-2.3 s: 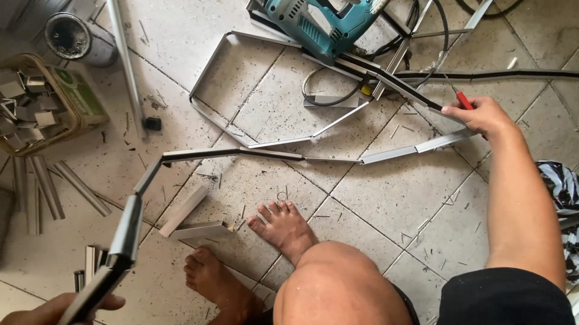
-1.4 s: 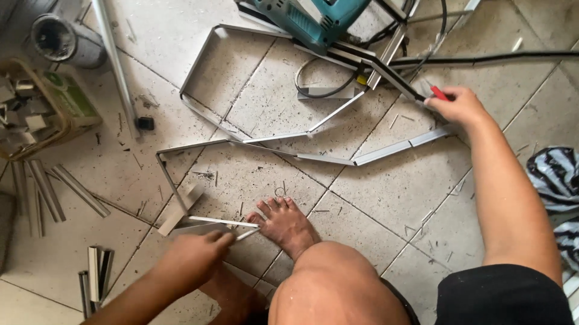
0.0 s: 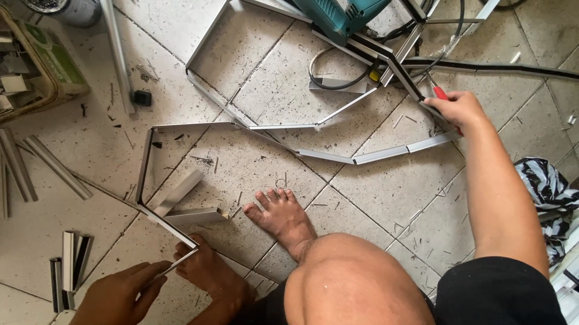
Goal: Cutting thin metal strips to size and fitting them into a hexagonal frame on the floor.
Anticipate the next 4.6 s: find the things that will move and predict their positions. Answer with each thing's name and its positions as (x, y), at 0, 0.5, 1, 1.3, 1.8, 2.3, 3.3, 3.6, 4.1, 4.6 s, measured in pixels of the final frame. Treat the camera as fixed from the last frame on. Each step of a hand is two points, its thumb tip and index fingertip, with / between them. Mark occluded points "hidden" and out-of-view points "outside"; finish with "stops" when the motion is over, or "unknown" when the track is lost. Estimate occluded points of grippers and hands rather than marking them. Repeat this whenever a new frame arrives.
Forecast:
red utility knife: (440, 93) (450, 81) (324, 117) (55, 195) (116, 123) (176, 107) (51, 137) (56, 135) (49, 144) (43, 155)
long chain of aluminium segments on black rubber strip: (271, 140) (270, 138) (159, 200) (118, 241) (145, 211) (160, 196) (153, 231) (159, 233) (159, 244) (160, 256)
left hand: (158, 286)/(165, 270) (133, 283)/(138, 258) (91, 277)/(105, 250) (70, 275)/(109, 265) (64, 260)/(98, 261) (64, 233)/(93, 240) (44, 215)/(89, 221) (44, 214)/(93, 223) (31, 220)/(93, 230) (26, 223)/(92, 235)
right hand: (427, 103)/(439, 102) (438, 85)/(450, 90) (328, 206)/(314, 181) (83, 218)/outside (141, 145)/(132, 146) (126, 90)/(128, 85) (38, 158)/(47, 144) (40, 153)/(47, 141) (30, 160)/(37, 147) (20, 167)/(24, 153)

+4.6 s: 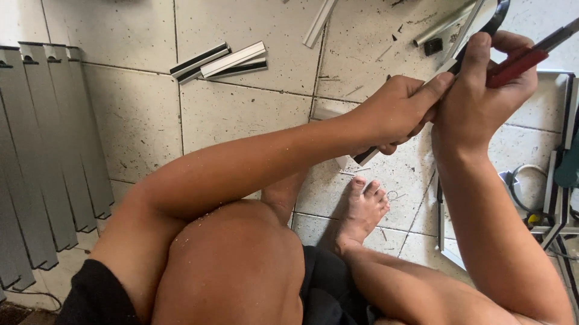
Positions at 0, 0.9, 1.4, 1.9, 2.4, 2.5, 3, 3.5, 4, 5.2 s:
red utility knife: (518, 66) (435, 133) (432, 143) (417, 137) (472, 128) (486, 119) (468, 82) (472, 134) (427, 163) (504, 158)
long chain of aluminium segments on black rubber strip: (441, 194) (466, 97) (464, 97) (462, 94) (464, 96) (456, 103) (445, 126) (472, 187) (496, 193) (526, 198)
short aluminium piece with black insert: hidden (398, 122) (392, 131) (378, 134) (254, 83) (230, 78) (232, 77) stops
left hand: (448, 76)/(419, 122) (416, 107)/(412, 134) (412, 121)/(401, 149) (396, 127)/(399, 151) (289, 91)/(286, 85) (267, 85)/(265, 75) (364, 33)/outside (406, 150)/(397, 141) (420, 129)/(415, 135) (406, 136)/(413, 133)
right hand: (479, 42)/(492, 40) (451, 143)/(418, 149) (432, 152)/(417, 156) (412, 146)/(407, 147) (468, 105)/(452, 135) (454, 112)/(462, 119) (436, 90)/(439, 78) (451, 145)/(464, 151) (435, 146)/(397, 145) (471, 139)/(480, 147)

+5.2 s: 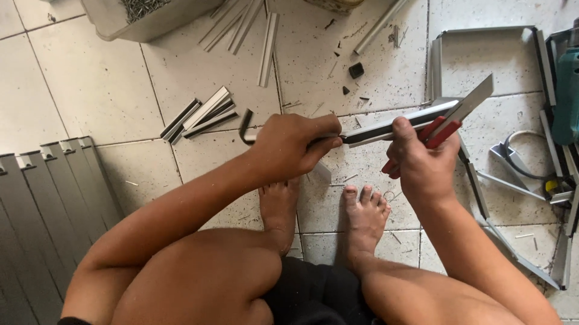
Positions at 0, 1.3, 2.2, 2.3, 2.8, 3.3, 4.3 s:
red utility knife: (441, 130) (419, 139) (385, 110) (397, 104) (423, 97) (430, 98) (396, 110)
long chain of aluminium segments on black rubber strip: (467, 162) (480, 161) (482, 153) (483, 157) (467, 161) (457, 167) (441, 147)
left hand: (335, 137)/(342, 133) (331, 150)/(340, 162) (339, 127)/(339, 147) (345, 124)/(344, 144) (353, 120)/(345, 141) (358, 118)/(344, 148) (345, 126)/(342, 150)
right hand: (402, 122)/(420, 126) (380, 124)/(393, 121) (352, 107)/(360, 104) (365, 103)/(372, 101) (386, 97)/(391, 91) (388, 93)/(403, 95) (361, 107)/(367, 111)

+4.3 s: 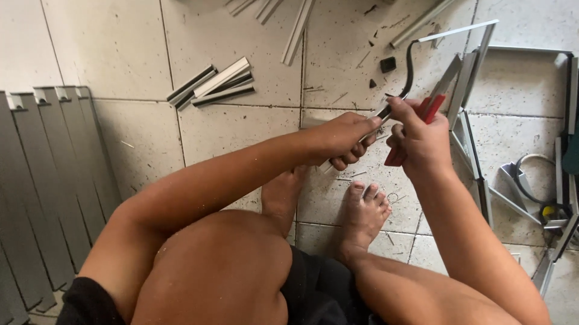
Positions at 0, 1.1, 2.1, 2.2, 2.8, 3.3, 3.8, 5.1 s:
red utility knife: (430, 108) (427, 104) (430, 107) (431, 107) (430, 125) (390, 147) (385, 150) (448, 128)
long chain of aluminium segments on black rubber strip: (473, 153) (465, 127) (464, 128) (463, 128) (480, 137) (486, 146) (484, 143) (475, 121)
short aluminium piece with black insert: hidden hidden hidden hidden hidden (369, 134) (368, 135) (231, 87)
left hand: (376, 118)/(368, 142) (371, 116)/(358, 144) (371, 117)/(360, 144) (371, 116)/(360, 142) (365, 119)/(361, 137) (369, 128)/(366, 149) (368, 129)/(370, 150) (266, 84)/(261, 86)
right hand: (394, 100)/(397, 105) (390, 110)/(398, 114) (394, 103)/(401, 103) (396, 104)/(402, 104) (391, 114)/(393, 122) (403, 150)/(381, 162) (389, 150)/(375, 157) (420, 118)/(423, 121)

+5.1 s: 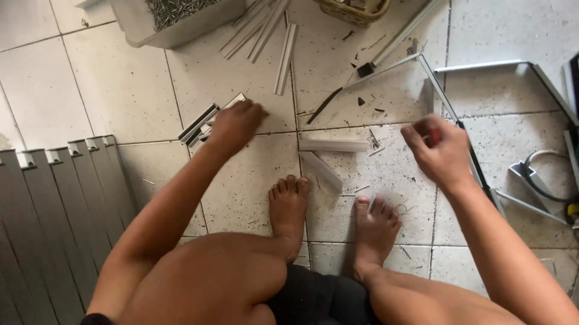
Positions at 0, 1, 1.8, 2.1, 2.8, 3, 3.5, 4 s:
red utility knife: (434, 135) (471, 182) (515, 162) (519, 155) (443, 164) (450, 162) stops
long chain of aluminium segments on black rubber strip: (460, 126) (434, 154) (512, 144) (508, 136) (482, 182) (486, 190) stops
left hand: (259, 114)/(255, 116) (397, 164)/(391, 174) (406, 176)/(400, 196) (403, 183)/(392, 199) (401, 168)/(389, 192) (398, 169)/(386, 193) stops
right hand: (405, 129)/(411, 131) (446, 156)/(446, 150) (478, 146)/(471, 148) (484, 140)/(489, 142) (411, 153)/(411, 153) (418, 149)/(421, 155) (415, 150)/(422, 155) (418, 149)/(432, 157)

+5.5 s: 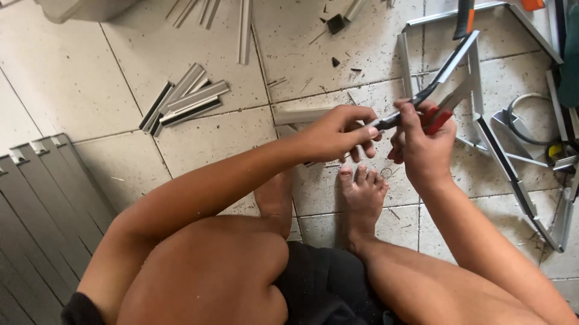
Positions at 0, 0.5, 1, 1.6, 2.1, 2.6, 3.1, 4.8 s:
red utility knife: (437, 118) (390, 144) (394, 141) (393, 135) (451, 108) outside outside hidden
long chain of aluminium segments on black rubber strip: (484, 131) (495, 128) (482, 128) (489, 117) (455, 72) (455, 72) (481, 119) (422, 133)
short aluminium piece with black insert: hidden (351, 149) (343, 147) (353, 155) (312, 126) (218, 109) (207, 120) (207, 120)
left hand: (373, 128)/(376, 134) (370, 135)/(376, 144) (374, 134)/(381, 145) (370, 138)/(377, 149) (321, 130)/(332, 122) (256, 106)/(254, 86) (389, 83)/(395, 69) (377, 167)/(362, 180)
right hand: (407, 104)/(399, 108) (395, 144)/(396, 166) (394, 142)/(384, 158) (392, 143)/(395, 146) (453, 94)/(440, 97) outside outside unknown

